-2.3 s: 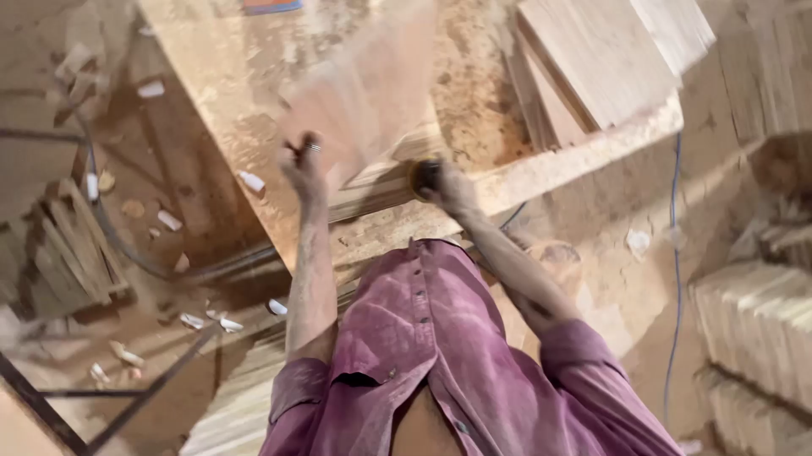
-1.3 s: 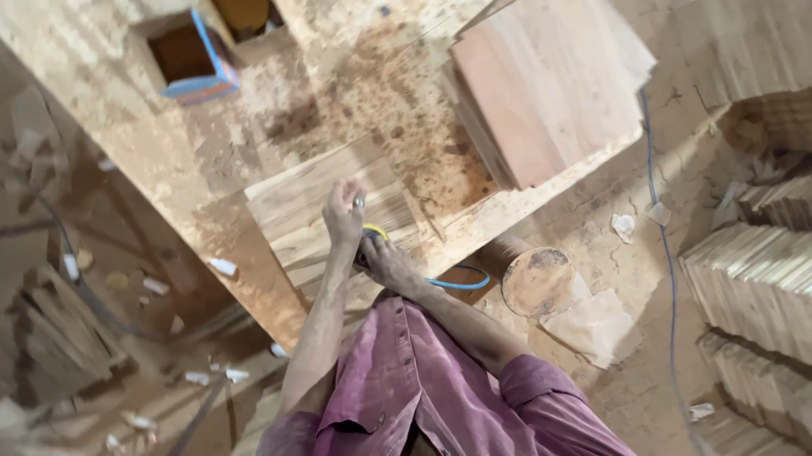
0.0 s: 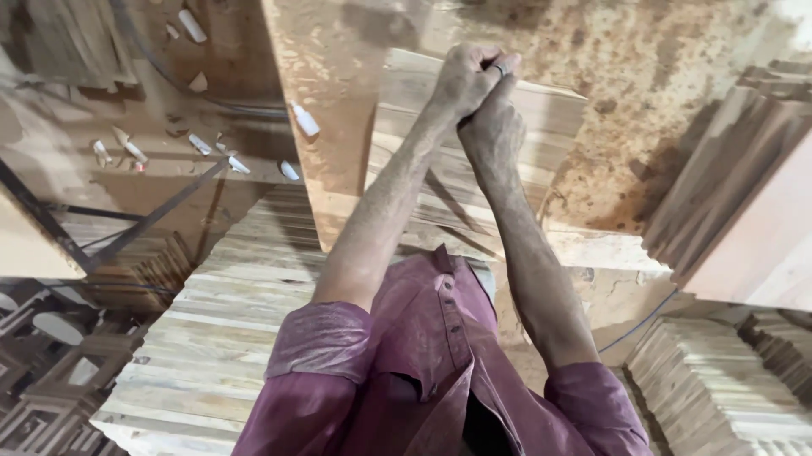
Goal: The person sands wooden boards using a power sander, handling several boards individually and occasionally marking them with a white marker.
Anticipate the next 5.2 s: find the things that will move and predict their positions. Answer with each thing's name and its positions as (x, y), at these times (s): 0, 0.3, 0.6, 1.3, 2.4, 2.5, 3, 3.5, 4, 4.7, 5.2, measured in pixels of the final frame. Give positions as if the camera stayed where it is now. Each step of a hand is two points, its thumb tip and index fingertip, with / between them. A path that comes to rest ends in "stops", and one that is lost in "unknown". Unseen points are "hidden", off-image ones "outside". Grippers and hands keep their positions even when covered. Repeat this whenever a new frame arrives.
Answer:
yellow and black power sander: (485, 95) (406, 68) (415, 144) (504, 172) (437, 82) (434, 78) (365, 52) (354, 71) (477, 37) (566, 79) (531, 107)
pale grained wooden board: (476, 149) (476, 149) (476, 149) (461, 130) (433, 134) (436, 130) (435, 115) (443, 117) (434, 123) (444, 155) (442, 155)
left hand: (515, 59)/(507, 74) (413, 45)/(415, 59) (424, 135)/(429, 138) (377, 142)/(363, 142) (374, 134)/(367, 137) (376, 135)/(369, 138) (373, 137)/(373, 143) (377, 140)/(378, 146) (368, 146)/(367, 149) stops
right hand: (470, 105)/(508, 79) (392, 91)/(418, 62) (411, 175)/(427, 137) (506, 172)/(512, 162) (454, 54)/(460, 43) (449, 44)/(457, 37) (366, 38)/(361, 19) (359, 61)/(362, 50) (485, 7)/(502, 7) (574, 69)/(602, 50) (533, 108)/(554, 90)

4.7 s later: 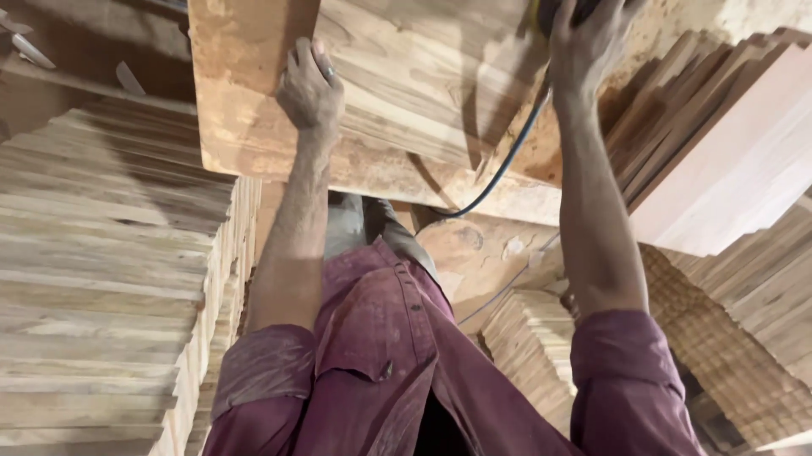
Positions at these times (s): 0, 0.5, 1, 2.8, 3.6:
yellow and black power sander: (558, 13) (518, 36) (450, 24) hidden (376, 77)
pale grained wooden board: (425, 63) (420, 63) (399, 62) (380, 104) (380, 104)
left hand: (320, 45)/(313, 48) (316, 40)/(310, 42) (320, 44)/(313, 49) (281, 98)/(282, 95) (415, 50)/(396, 62)
right hand: (566, 5)/outside (516, 40)/(551, 17) (455, 16)/outside unknown

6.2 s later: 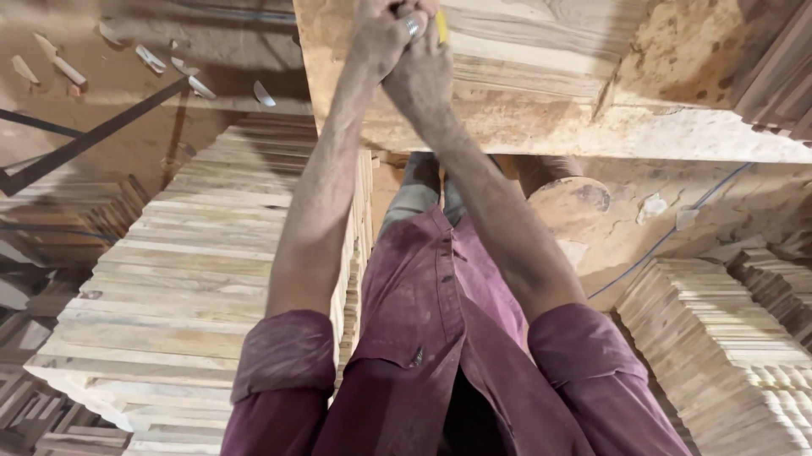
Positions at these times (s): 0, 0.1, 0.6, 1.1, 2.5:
yellow and black power sander: (425, 28) (447, 28) (491, 58) (616, 81) (406, 84)
left hand: (416, 23)/(422, 20) (435, 22)/(438, 19) (518, 52)/(516, 38) (697, 114)/(701, 59) (403, 84)/(396, 69)
right hand: (382, 52)/(401, 13) (397, 41)/(429, 6) (460, 62)/(491, 42) (629, 96)/(632, 82) (381, 118)/(388, 82)

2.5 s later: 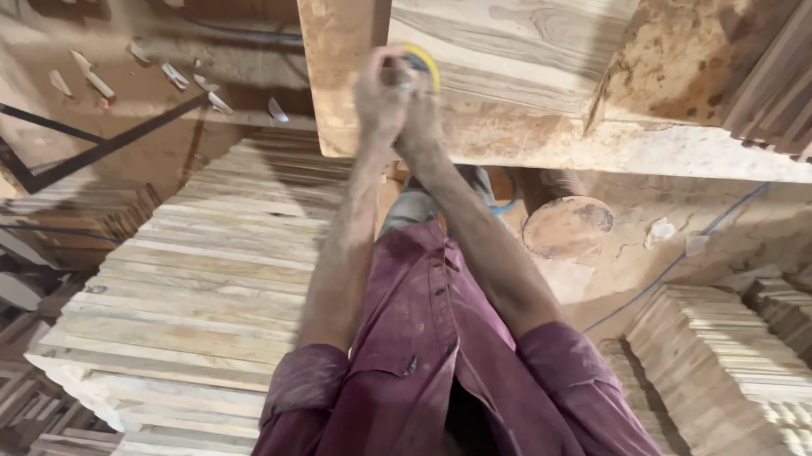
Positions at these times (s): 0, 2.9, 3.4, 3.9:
yellow and black power sander: (412, 73) (386, 77) (524, 118) (647, 153)
pale grained wooden board: (507, 38) (507, 38) (527, 19) (545, 2)
left hand: (409, 69)/(404, 56) (290, 45)/(268, 35) unknown
right hand: (388, 108)/(396, 74) (378, 102)/(364, 89) (510, 140)/(512, 129) (630, 160)/(691, 156)

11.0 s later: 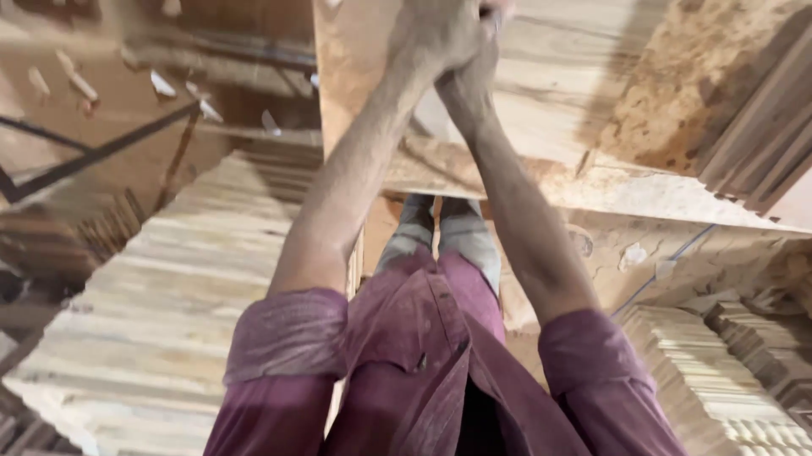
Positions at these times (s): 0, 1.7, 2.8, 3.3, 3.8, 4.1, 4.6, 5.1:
yellow and black power sander: (467, 38) (607, 120) (497, 81) (451, 109) (487, 141) (510, 133) (633, 115) (644, 107)
left hand: (506, 7)/(488, 17) (665, 140)/(646, 143) (529, 54)/(524, 58) (477, 88)/(466, 91) (525, 133)/(516, 135) (563, 143)/(551, 150) (529, 130)/(524, 123) outside
right hand: (437, 30)/(456, 20) (616, 117)/(615, 107) (469, 63)/(492, 44) (425, 94)/(439, 75) (460, 136)/(478, 113) (523, 139)/(524, 119) (632, 114)/(651, 110) (641, 103)/(661, 101)

